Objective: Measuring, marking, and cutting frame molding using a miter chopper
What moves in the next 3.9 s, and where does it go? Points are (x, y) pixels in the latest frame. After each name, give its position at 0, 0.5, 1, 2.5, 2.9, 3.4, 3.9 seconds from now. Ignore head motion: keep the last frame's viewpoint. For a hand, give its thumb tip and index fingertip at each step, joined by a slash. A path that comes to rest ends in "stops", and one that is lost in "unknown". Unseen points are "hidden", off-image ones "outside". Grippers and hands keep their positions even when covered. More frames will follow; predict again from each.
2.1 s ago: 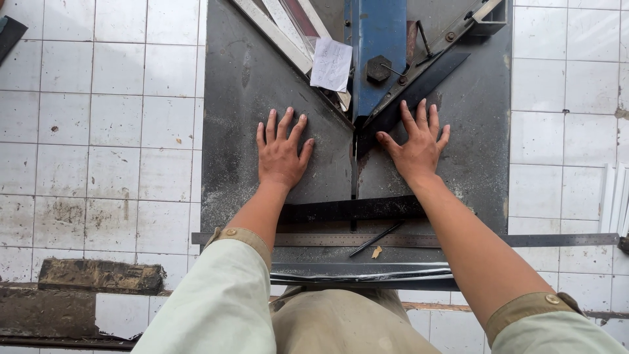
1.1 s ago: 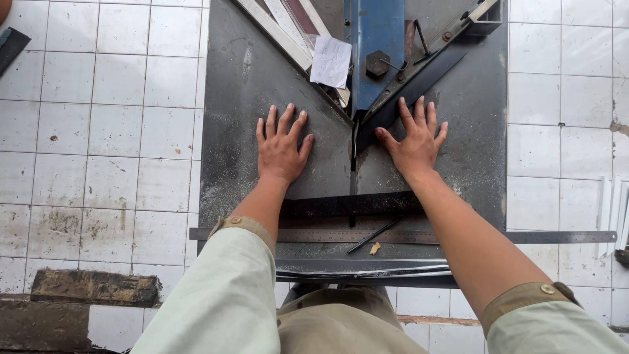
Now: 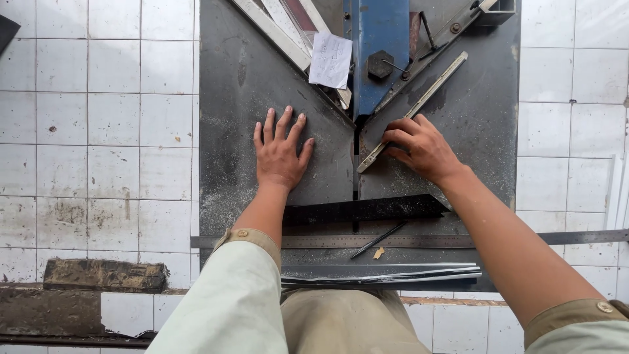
short black mitered frame molding piece: (416, 109) (411, 97) (415, 85) (413, 44) (413, 77) (414, 85) (413, 85)
left hand: (311, 140)/(304, 116) (310, 141)/(303, 116) (312, 141)/(304, 117) (312, 95)/(304, 72) (312, 126)/(304, 103) (311, 133)/(303, 111) (312, 133)/(304, 111)
right hand: (385, 149)/(381, 137) (392, 122)/(399, 101) (393, 115)/(419, 85) (390, 78)/(417, 42) (388, 111)/(417, 77) (386, 117)/(415, 84) (386, 118)/(414, 84)

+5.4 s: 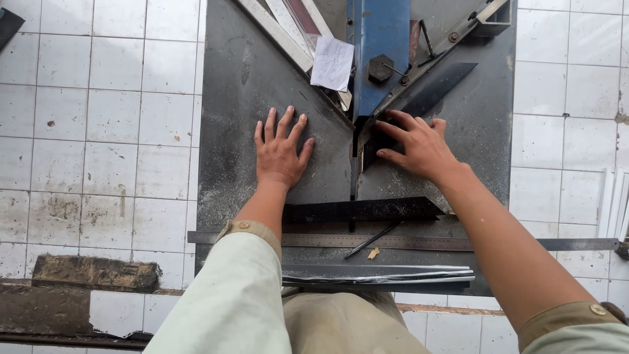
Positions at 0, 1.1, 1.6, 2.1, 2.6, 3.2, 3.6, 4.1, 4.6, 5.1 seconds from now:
short black mitered frame molding piece: (418, 106) (415, 99) (414, 92) (414, 94) (413, 94) (414, 96) (414, 97) (415, 96) (415, 95) (418, 83)
left hand: (312, 140)/(305, 117) (312, 140)/(305, 117) (313, 140)/(306, 117) (313, 140)/(305, 116) (312, 140)/(305, 116) (313, 140)/(306, 118) (312, 140)/(305, 117) (313, 141)/(305, 117) (313, 138)/(307, 115) (314, 127)/(308, 104)
right hand: (378, 153)/(378, 124) (379, 137)/(377, 120) (389, 122)/(408, 96) (385, 126)/(405, 98) (384, 128)/(400, 100) (385, 129)/(402, 101) (384, 128)/(402, 101) (385, 129)/(402, 101) (385, 127)/(403, 100) (389, 116)/(406, 87)

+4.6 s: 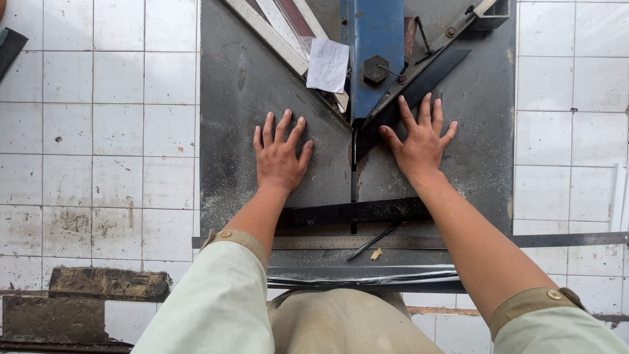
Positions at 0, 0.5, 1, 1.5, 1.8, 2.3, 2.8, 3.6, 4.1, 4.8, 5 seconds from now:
short black mitered frame molding piece: (412, 94) (414, 82) (410, 95) (421, 115) (413, 114) (410, 112) (413, 103) (412, 95) (411, 94) (411, 89) (414, 76)
left hand: (311, 143)/(303, 120) (311, 132)/(304, 109) (309, 146)/(301, 124) (309, 146)/(302, 123) (310, 145)/(303, 122) (311, 145)/(302, 123) (310, 146)/(302, 123) (311, 147)/(303, 123) (310, 146)/(303, 123) (310, 140)/(303, 117) (312, 124)/(305, 102)
right hand: (383, 128)/(400, 100) (386, 116)/(403, 87) (383, 133)/(399, 102) (386, 154)/(383, 135) (392, 154)/(383, 146) (384, 148)/(375, 139) (406, 120)/(416, 98) (385, 128)/(404, 100) (383, 128)/(403, 100) (383, 124)/(401, 96) (385, 111)/(404, 82)

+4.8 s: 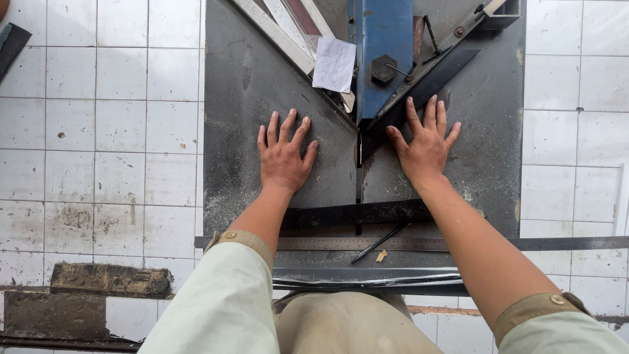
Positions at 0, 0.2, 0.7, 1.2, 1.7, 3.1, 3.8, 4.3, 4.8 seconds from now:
short black mitered frame molding piece: (418, 94) (421, 81) (417, 86) (416, 107) (415, 106) (414, 96) (414, 115) stops
left hand: (315, 143)/(308, 120) (317, 128)/(310, 105) (314, 134)/(307, 111) (313, 155)/(306, 132) (313, 153)/(305, 131) (313, 143)/(306, 119) stops
right hand: (388, 129)/(408, 100) (391, 115)/(410, 86) (387, 119)/(407, 91) (386, 140)/(408, 112) (384, 139)/(406, 110) (386, 130)/(408, 100) (390, 148)/(383, 138) (382, 143)/(376, 131) (379, 142)/(375, 131)

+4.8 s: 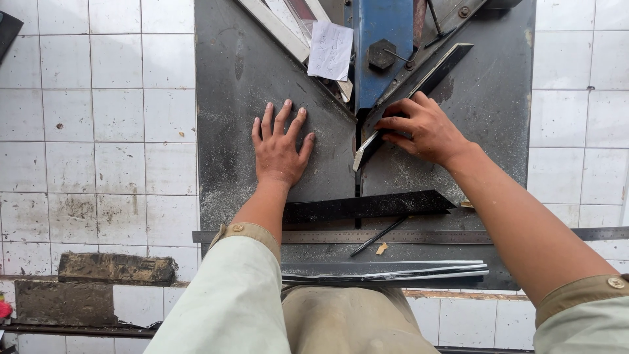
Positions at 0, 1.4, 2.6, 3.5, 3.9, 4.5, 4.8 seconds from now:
short black mitered frame molding piece: (416, 100) (418, 83) (419, 52) (417, 73) (416, 72) (421, 34) (420, 57)
left hand: (312, 135)/(304, 110) (312, 137)/(304, 112) (310, 107)/(302, 83) (310, 127)/(303, 103) (311, 126)/(303, 102) (311, 92)/(304, 67) (313, 112)/(306, 87)
right hand: (380, 133)/(375, 122) (391, 117)/(416, 85) (392, 88)/(415, 55) (389, 109)/(415, 75) (390, 108)/(414, 75) (394, 71)/(417, 37) (394, 93)/(418, 60)

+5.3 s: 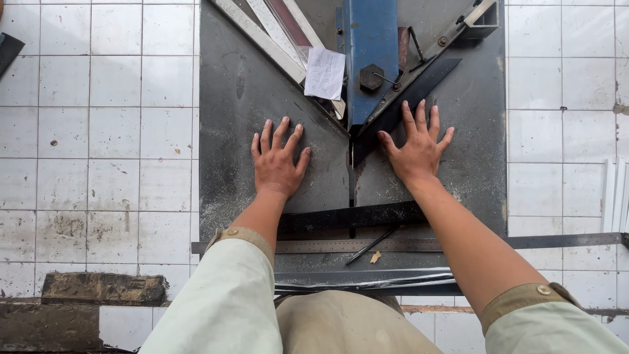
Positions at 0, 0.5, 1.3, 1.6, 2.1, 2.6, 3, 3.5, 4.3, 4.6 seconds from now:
short black mitered frame molding piece: (406, 101) (408, 96) (411, 87) (410, 98) (413, 112) (413, 110) (413, 108) (411, 93) stops
left hand: (308, 150)/(301, 127) (310, 143)/(303, 120) (310, 135)/(303, 112) (308, 147)/(301, 124) unknown
right hand: (381, 133)/(403, 104) (383, 126)/(406, 97) (385, 120)/(407, 89) (386, 132)/(408, 103) (389, 155)/(387, 142) (382, 150)/(382, 137) (378, 150)/(378, 133) (391, 130)/(404, 102) (384, 135)/(402, 104) (384, 136)/(402, 104)

